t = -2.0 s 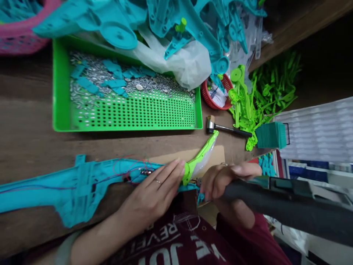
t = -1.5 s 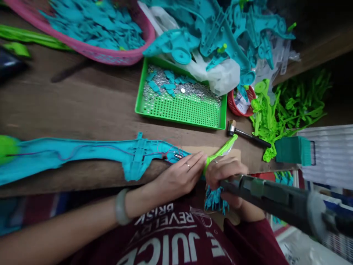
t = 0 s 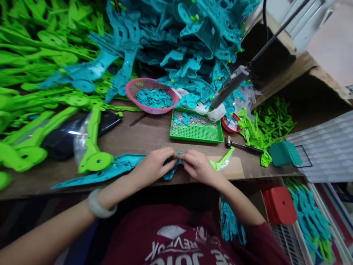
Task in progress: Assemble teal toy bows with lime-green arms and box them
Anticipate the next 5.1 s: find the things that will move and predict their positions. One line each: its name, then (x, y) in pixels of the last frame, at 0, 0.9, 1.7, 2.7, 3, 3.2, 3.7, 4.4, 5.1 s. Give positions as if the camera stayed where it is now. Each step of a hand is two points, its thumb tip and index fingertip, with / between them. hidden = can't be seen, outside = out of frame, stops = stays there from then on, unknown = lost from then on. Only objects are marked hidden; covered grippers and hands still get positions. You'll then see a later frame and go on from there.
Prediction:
wired teal bow half with lime-green arms: (174, 163) (174, 159) (175, 157) (170, 163) (171, 162) (172, 162) (188, 159) (185, 158) (177, 160)
small switch on red wire: (183, 160) (183, 160) (183, 160) (179, 173) (177, 175) (178, 175) (177, 175) (181, 170) (179, 161)
left hand: (176, 160)/(175, 162) (171, 156)/(170, 159) (169, 156)/(170, 158) (169, 154)/(180, 154) (172, 155)/(176, 156) (172, 156)/(177, 157) (178, 158)/(186, 164) (183, 155)/(182, 156) (176, 158)/(180, 156)
right hand: (183, 162)/(178, 160) (180, 147)/(173, 153) (192, 151)/(190, 150) (179, 151)/(181, 150) (184, 151)/(183, 149) (189, 155)/(186, 154) (185, 149)/(186, 147) (203, 161)/(199, 164) (181, 166)/(180, 167)

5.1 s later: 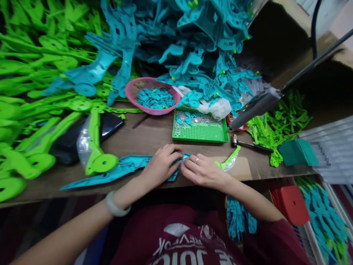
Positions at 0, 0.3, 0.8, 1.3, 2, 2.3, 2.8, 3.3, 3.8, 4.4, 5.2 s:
wired teal bow half with lime-green arms: (180, 162) (180, 158) (176, 160) (177, 158) (179, 158) (180, 157) (176, 153) (173, 153) (174, 155) (187, 159) (187, 159)
small switch on red wire: (182, 162) (181, 158) (178, 152) (179, 153) (182, 149) (181, 149) (181, 151) (181, 152) hidden hidden hidden
left hand: (180, 160)/(184, 158) (177, 165)/(181, 161) (176, 162)/(178, 158) (176, 160)/(178, 154) (176, 156)/(178, 148) (178, 154)/(180, 152) (177, 160)/(181, 159) (179, 166)/(182, 160) (183, 167)/(185, 158) (186, 166)/(186, 161) (186, 163)/(187, 160)
right hand: (184, 170)/(184, 169) (187, 164)/(185, 165) (181, 154)/(181, 158) (182, 155)/(185, 157) (189, 151)/(186, 154) (192, 161)/(191, 165) (185, 152)/(184, 157) (182, 154)/(182, 157) (190, 155)/(187, 151) (191, 157)/(190, 159) (191, 157)/(190, 160)

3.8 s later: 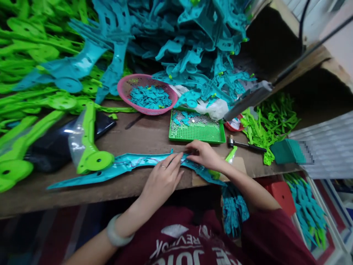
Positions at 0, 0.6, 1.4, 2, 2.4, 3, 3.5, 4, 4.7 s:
wired teal bow half with lime-green arms: (172, 157) (186, 161) stops
left hand: (181, 170)/(183, 160) (186, 168)/(185, 163) (185, 165)/(185, 162) stops
right hand: (188, 157)/(186, 153) (190, 158)/(189, 161) (190, 159)/(188, 162) (191, 159)/(187, 163) (191, 159)/(188, 162) (190, 159)/(187, 161) (191, 161)/(186, 162) stops

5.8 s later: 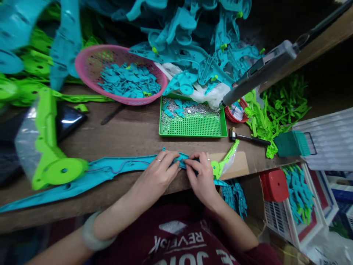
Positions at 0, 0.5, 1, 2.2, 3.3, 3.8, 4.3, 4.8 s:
wired teal bow half with lime-green arms: (180, 160) (180, 160) (181, 161) (183, 161) (160, 157) (158, 157) (160, 156) (176, 157)
left hand: (179, 168)/(179, 169) (178, 167)/(181, 166) (176, 167)/(181, 166) (183, 167)/(181, 165) (199, 175)/(198, 168) (194, 174)/(195, 165) (197, 175)/(196, 168) (187, 174)/(190, 160)
right hand: (188, 163)/(179, 162) (188, 163)/(179, 162) (188, 163)/(180, 162) (203, 162)/(196, 161) (205, 173)/(200, 166) (202, 177)/(202, 172) (204, 179)/(201, 174) (202, 178)/(200, 175)

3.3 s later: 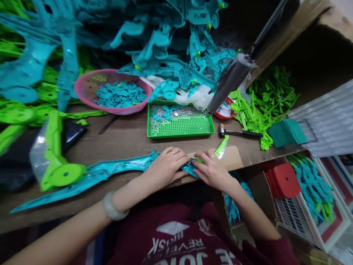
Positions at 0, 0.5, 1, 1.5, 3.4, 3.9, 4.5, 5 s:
wired teal bow half with lime-green arms: (154, 160) (153, 160) (153, 159) (167, 159) (150, 167) stops
teal bow cover half: hidden hidden hidden hidden (192, 32) (168, 36) outside hidden
left hand: (189, 171)/(188, 164) (185, 171)/(186, 163) (187, 171)/(186, 165) (173, 170)/(174, 155) (1, 66)/(29, 60) outside unknown
right hand: (194, 169)/(190, 163) (191, 172)/(192, 169) (192, 174)/(191, 170) (192, 174)/(191, 172) (204, 29)/(202, 38) (210, 26)/(204, 28) unknown

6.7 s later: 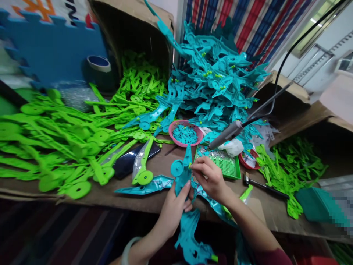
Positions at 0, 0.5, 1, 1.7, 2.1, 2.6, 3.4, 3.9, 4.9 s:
teal bow cover half: (188, 222) (197, 222) (213, 175) (200, 164) (195, 186) (208, 194) (222, 188) (216, 194) (217, 196)
small lime-green peg: (190, 166) (200, 161) hidden hidden hidden hidden (187, 179) (187, 175) (178, 173)
left hand: (194, 179)/(189, 187) (196, 179)/(197, 186) (186, 160)/(193, 160) (131, 198)/(124, 199) (122, 188)/(113, 190) (171, 193)/(166, 187) (188, 177)/(185, 178) (182, 177)/(184, 178) (175, 173)/(176, 176)
right hand: (194, 170)/(188, 169) (207, 169)/(203, 159) (233, 191)/(226, 174) (215, 185)/(208, 165) (209, 199)/(202, 178) (227, 219)/(217, 193) (238, 219)/(228, 192) (234, 226)/(223, 198) (235, 225)/(227, 201)

